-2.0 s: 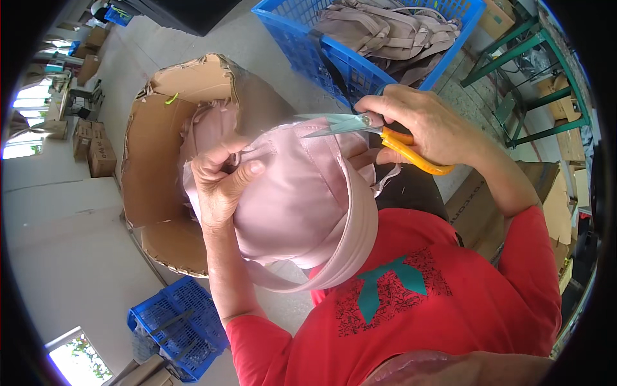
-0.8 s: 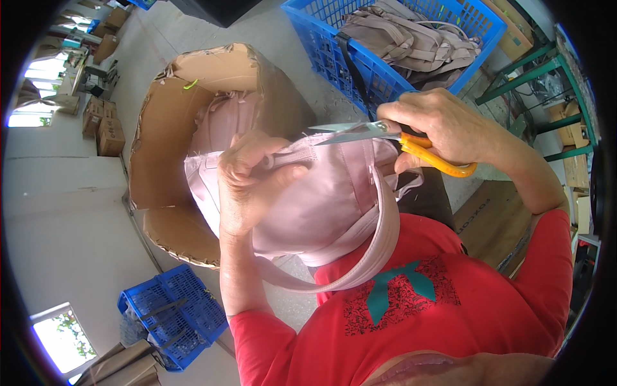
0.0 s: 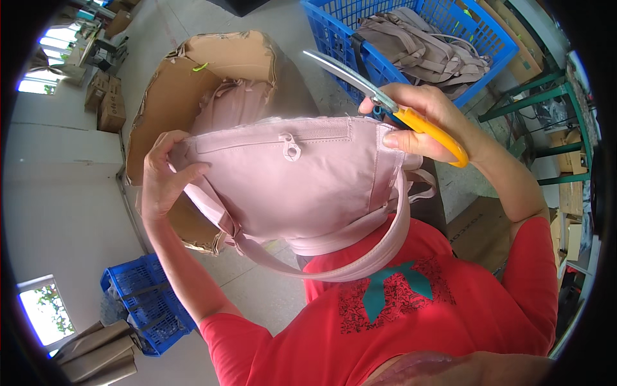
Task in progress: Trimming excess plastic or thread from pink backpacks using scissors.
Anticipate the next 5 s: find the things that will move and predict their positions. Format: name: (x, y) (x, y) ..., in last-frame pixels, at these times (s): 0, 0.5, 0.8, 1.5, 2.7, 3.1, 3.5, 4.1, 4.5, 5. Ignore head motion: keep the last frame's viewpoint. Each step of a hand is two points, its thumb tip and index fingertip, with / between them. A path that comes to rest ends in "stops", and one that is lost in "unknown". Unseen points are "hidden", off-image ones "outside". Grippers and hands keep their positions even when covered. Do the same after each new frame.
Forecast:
orange-handled scissors: (389, 106) (381, 105) (372, 109) (347, 115) (316, 133) (301, 139) (302, 137) (220, 46) (362, 76) (366, 105)
pink backpack: (294, 183) (295, 182) (293, 185) (289, 188) (281, 201) (279, 201) (283, 200) (274, 159) (216, 120) (281, 140)
left hand: (209, 169)/(194, 138) (212, 171)/(189, 153) (213, 176)/(189, 161) (214, 187)/(189, 173) (223, 199)/(197, 185) (228, 197)/(200, 184) (231, 195)/(207, 181) (213, 131)/(210, 108) (116, 199)/(111, 177) (161, 100)/(139, 79)
right hand: (387, 141)/(369, 112) (406, 157)/(385, 94) (389, 149)/(385, 104) (367, 153)/(362, 108) (337, 165)/(332, 124) (319, 169)/(324, 129) (317, 166)/(320, 132) (250, 62)/(246, 38) (344, 117)/(341, 57) (359, 147)/(348, 117)

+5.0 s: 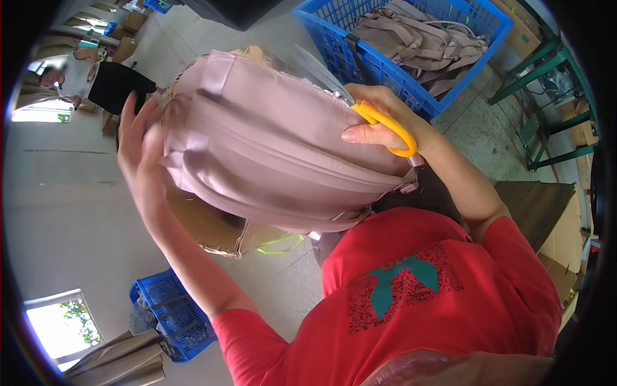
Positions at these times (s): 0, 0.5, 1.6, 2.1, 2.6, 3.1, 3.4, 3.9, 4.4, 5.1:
orange-handled scissors: (349, 101) (376, 110) (353, 112) (324, 78) (326, 89) (334, 85) (334, 73) (377, 66) (414, 115) (411, 130)
pink backpack: (275, 145) (294, 159) (300, 166) (316, 162) (318, 164) (326, 162) (327, 164) (321, 168) (283, 172) (281, 183)
left hand: (167, 124)/(147, 107) (226, 103)/(225, 97) (232, 119)/(224, 100) (244, 101)/(242, 88) (243, 100)/(241, 91) (256, 98)/(255, 94) (273, 97)/(267, 92) (267, 94)/(264, 86) (196, 107)/(200, 99) (194, 116)/(199, 110)
right hand: (348, 141)/(335, 115) (368, 155)/(369, 95) (350, 143)/(356, 107) (337, 136)/(326, 70) (326, 130)/(336, 86) (335, 125)/(346, 83) (342, 112)/(345, 64) (375, 107)/(366, 66) (409, 144)/(397, 119) (400, 162)/(396, 129)

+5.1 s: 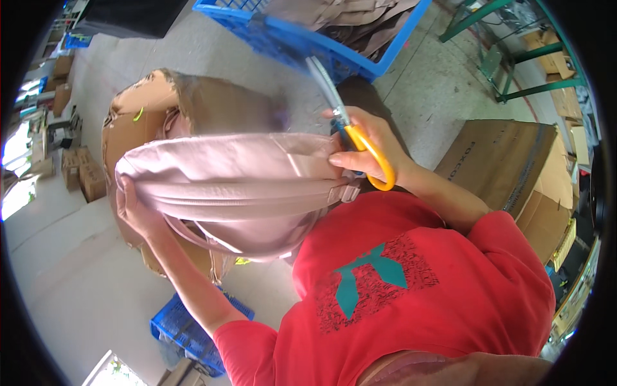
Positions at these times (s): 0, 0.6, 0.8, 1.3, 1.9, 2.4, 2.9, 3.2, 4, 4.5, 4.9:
orange-handled scissors: (345, 120) (351, 116) (367, 87) (506, 7) (438, 30) (221, 28) (210, 122) (326, 121) (435, 75) (306, 110) (298, 113)
pink backpack: (236, 191) (247, 181) (269, 120) outside stops
pink backpack: hidden hidden hidden (210, 207) (177, 216) (110, 253) (129, 263) (192, 202) (246, 198) (228, 221) (222, 227)
left hand: (123, 177)/(126, 167) (128, 185)/(128, 173) (109, 136)/(110, 132) (181, 188)/(180, 184) (151, 221)/(151, 225) (52, 274)/(51, 279) (97, 199)/(86, 180) (156, 184)/(132, 153) (168, 160)/(152, 146) (158, 172)/(142, 160) (158, 177)/(145, 165)
right hand: (338, 163)/(327, 121) (338, 161)/(332, 110) (355, 127)/(348, 106) outside (418, 29)/(416, 9) (222, 64)/(202, 36) (223, 174)/(186, 131) (316, 167)/(299, 126) (410, 134)/(399, 49) (342, 166)/(321, 94) (323, 165)/(313, 104)

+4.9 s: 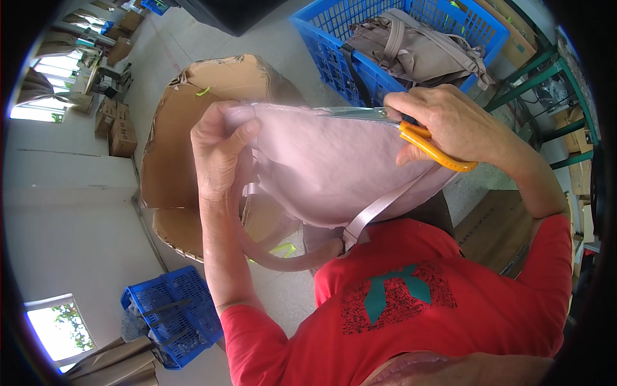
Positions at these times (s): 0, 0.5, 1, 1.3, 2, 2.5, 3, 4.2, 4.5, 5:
orange-handled scissors: (393, 119) (377, 114) (376, 104) (361, 93) (370, 83) (398, 64) (407, 64) (423, 134) (425, 111) (403, 109)
pink backpack: (335, 166) (331, 170) (329, 170) (343, 175) (351, 170) (368, 164) (378, 165) (294, 154) (361, 173) (381, 169)
left hand: (258, 123)/(249, 109) (262, 125)/(254, 110) (266, 123)/(250, 100) (290, 114)/(255, 85) (311, 99)/(272, 66) (343, 89)/(293, 45) (361, 84)/(305, 39) (214, 146)/(215, 115) (296, 170)/(302, 137) (312, 169)/(319, 140)
right hand: (400, 162)/(405, 116) (380, 155)/(391, 111) (378, 153)/(379, 102) (378, 152)/(372, 89) (380, 128)/(387, 79) (409, 111)/(413, 62) (416, 105)/(421, 62) (412, 148)/(406, 116) (424, 157)/(416, 96) (415, 150)/(408, 106)

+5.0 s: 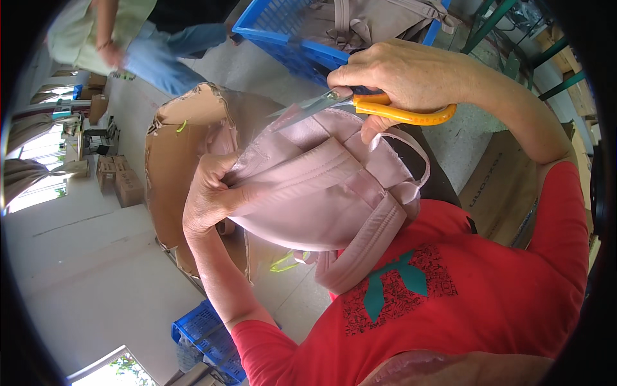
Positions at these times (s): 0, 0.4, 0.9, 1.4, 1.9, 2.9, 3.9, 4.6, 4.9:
orange-handled scissors: (347, 96) (345, 99) (335, 105) (333, 86) (313, 105) (341, 85) (317, 115) (296, 133) (301, 133)
pink backpack: (318, 185) (321, 189) (323, 195) (317, 194) (298, 204) (307, 184) (303, 195) (298, 205) (301, 205)
left hand: (270, 192)/(270, 161) (276, 196)/(274, 166) (280, 202)/(279, 169) (276, 202)/(274, 169) (219, 230)/(208, 199) (187, 216)/(180, 204) (190, 231)/(182, 222) (195, 240)/(188, 229) (198, 242)/(189, 231)
right hand: (373, 137)/(353, 90) (366, 129)/(361, 89) (363, 106)/(357, 85) (353, 102)/(354, 83) (328, 143)/(301, 123) (390, 143)/(324, 68) (348, 154)/(335, 99) (322, 171)/(317, 120) (329, 173)/(322, 120)

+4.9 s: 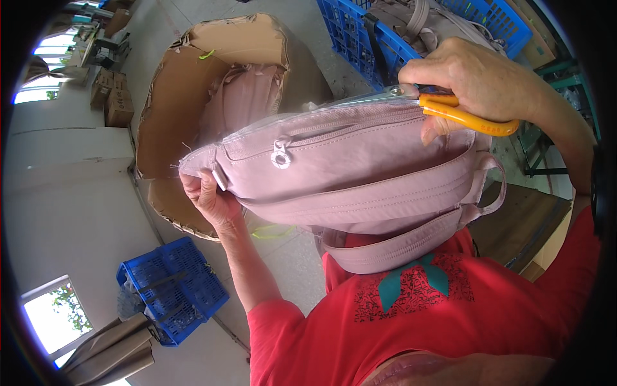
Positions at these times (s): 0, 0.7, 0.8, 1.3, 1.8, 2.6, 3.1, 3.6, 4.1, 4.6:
orange-handled scissors: (408, 95) (403, 108) (404, 110) (391, 114) (378, 116) (370, 125) (371, 122) (380, 128) (359, 129) (370, 121)
pink backpack: (342, 172) (345, 174) (344, 175) (346, 181) (349, 183) (352, 186) (352, 183) (349, 187) (352, 188) (351, 179)
left hand: (201, 175)/(193, 159) (206, 186)/(197, 170) (206, 188)/(197, 172) (219, 185)/(210, 174) (228, 183)/(218, 169) (246, 177)/(227, 162) (247, 180)/(232, 163) (249, 187)/(232, 170) (263, 185)/(239, 164) (268, 171)/(248, 148)
right hand: (423, 145)/(430, 94) (431, 175)/(423, 102) (425, 167)/(431, 105) (424, 167)/(414, 106) (411, 168)/(392, 104) (395, 175)/(387, 118) (401, 177)/(381, 108) (405, 179)/(388, 112) (386, 180)/(381, 120) (395, 172)/(379, 116)

